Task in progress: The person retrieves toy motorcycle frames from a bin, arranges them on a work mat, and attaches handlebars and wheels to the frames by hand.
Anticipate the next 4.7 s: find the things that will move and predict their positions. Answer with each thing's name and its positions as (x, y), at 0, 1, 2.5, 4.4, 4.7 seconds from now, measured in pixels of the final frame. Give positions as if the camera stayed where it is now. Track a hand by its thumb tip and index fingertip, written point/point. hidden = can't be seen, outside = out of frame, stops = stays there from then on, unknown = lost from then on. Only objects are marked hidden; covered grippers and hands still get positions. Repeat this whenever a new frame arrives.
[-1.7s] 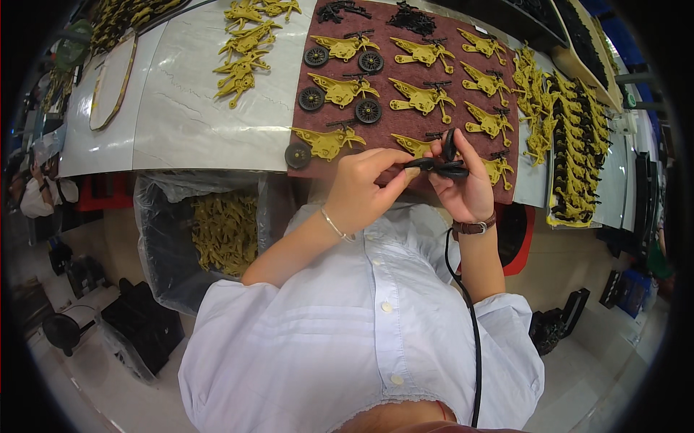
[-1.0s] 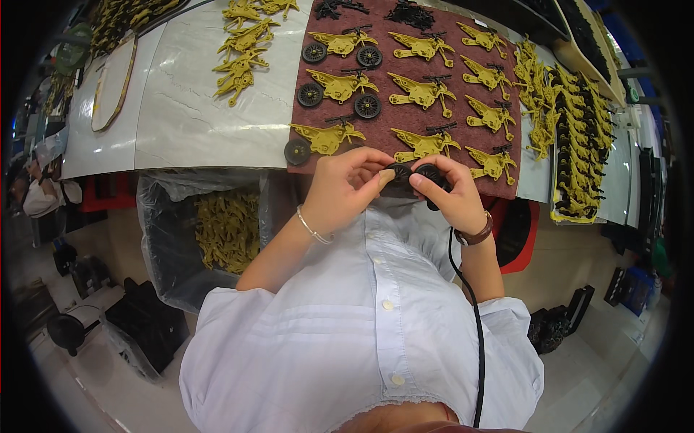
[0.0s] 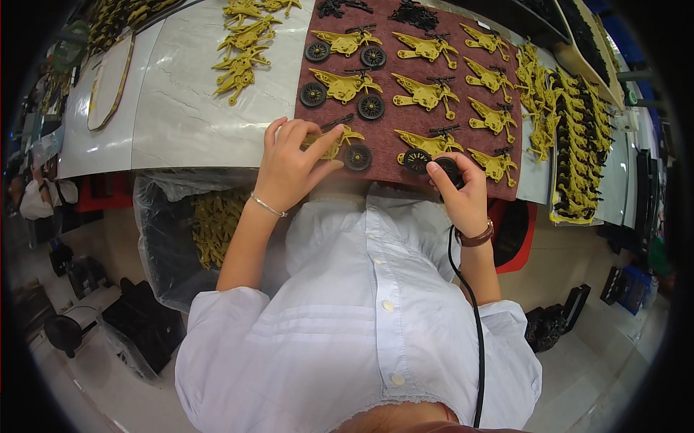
handful of black toy wheels: (447, 172) (443, 159) (482, 181) hidden hidden
left hand: (335, 166)/(341, 130) (335, 163)/(342, 125) (367, 166)/(378, 136) (400, 124)/(410, 102) (417, 125)/(423, 96)
right hand: (428, 167)/(431, 167) (428, 152)/(432, 145) (464, 168)/(471, 163) (457, 116)/(452, 96) (452, 119)/(448, 101)

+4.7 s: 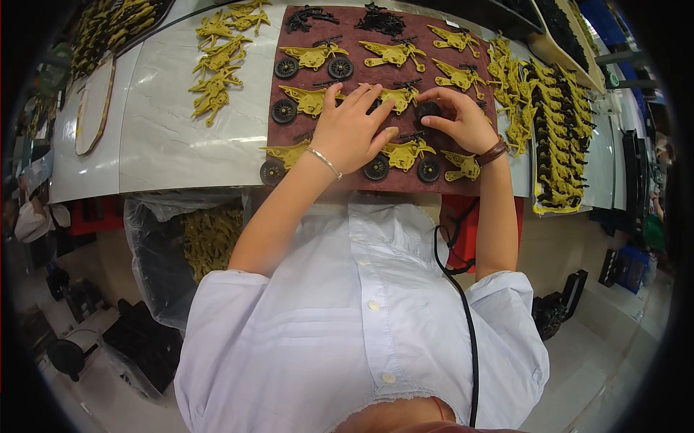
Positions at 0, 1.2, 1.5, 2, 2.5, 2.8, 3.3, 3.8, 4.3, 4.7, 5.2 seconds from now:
handful of black toy wheels: hidden hidden hidden outside (457, 10) (430, 85) (463, 88) (455, 47) (432, 56) (432, 49) (435, 49)
black toy wheel: hidden hidden hidden hidden hidden (423, 49) (420, 61) (419, 42) (367, 63) stops
left hand: (389, 131)/(392, 102) (358, 142)/(357, 108) (343, 142)/(342, 110) (343, 142)/(342, 113) (368, 74)/(364, 54) (406, 60)/(400, 50) (400, 62)/(408, 61) (405, 44)/(406, 36) (361, 61)/(357, 55) (359, 60)/(358, 57) (365, 58)/(364, 57)
right hand: (424, 122)/(419, 104) outside outside outside (445, 17)/(437, 5) (420, 110)/(414, 88) (443, 102)/(435, 81) (437, 51)/(437, 50) (427, 69)/(425, 58) (427, 62)/(425, 48) (429, 64)/(427, 50)

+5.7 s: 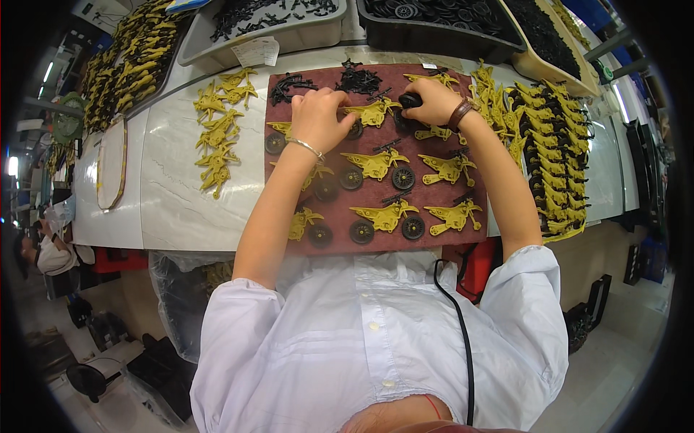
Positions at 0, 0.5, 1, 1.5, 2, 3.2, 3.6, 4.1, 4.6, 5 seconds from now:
handful of black toy wheels: (411, 101) (428, 106) (454, 192) (480, 238) (490, 233) (499, 200) hidden hidden hidden hidden
black toy wheel: hidden hidden hidden (467, 217) (432, 230) stops
black toy wheel: hidden hidden hidden hidden hidden (436, 183) (427, 181) (427, 173) (426, 171) (427, 166)
black toy wheel: hidden hidden hidden hidden hidden (493, 175) (470, 177) stops
left hand: (353, 120)/(348, 108) (369, 129)/(364, 107) (448, 203)/(451, 183) (458, 217)/(460, 206) (430, 228)/(432, 221) (430, 175)/(426, 166) (420, 173)/(417, 166) (421, 164)/(416, 159) (425, 162)/(418, 156) (423, 157)/(417, 152)
right hand: (406, 115)/(405, 101) (408, 116)/(416, 114) (439, 203)/(443, 182) (476, 230)/(471, 229) (481, 224)/(483, 228) (489, 179)/(483, 165) (472, 181)/(468, 166) stops

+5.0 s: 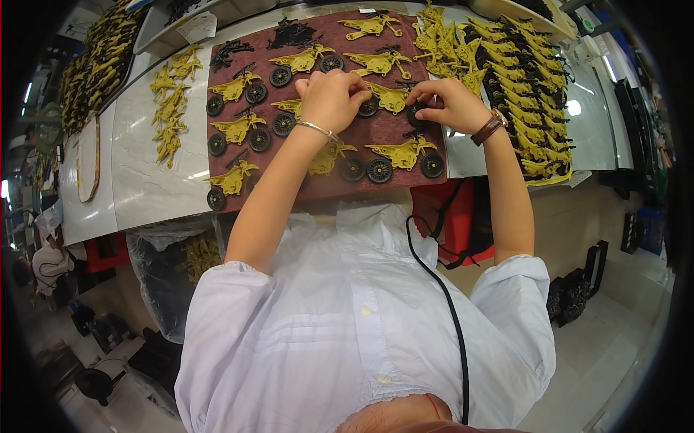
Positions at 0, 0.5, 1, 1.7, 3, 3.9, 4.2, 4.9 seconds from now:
black toy wheel: (368, 104) hidden hidden hidden (370, 119) stops
black toy wheel: hidden hidden hidden hidden hidden (500, 132) (478, 103) (409, 62)
left hand: (366, 97)/(359, 93) (388, 110)/(390, 88) (390, 108)/(387, 89) (394, 125)/(387, 101) (409, 158)/(407, 137) (344, 62)/(345, 53) (350, 65)/(351, 57) (379, 74)/(374, 56)
right hand: (420, 120)/(412, 103) (423, 116)/(415, 100) (425, 113)/(421, 97) (421, 162)/(417, 145) (454, 122)/(439, 117) (510, 118)/(500, 108) (490, 83)/(469, 77) (409, 64)/(400, 48)

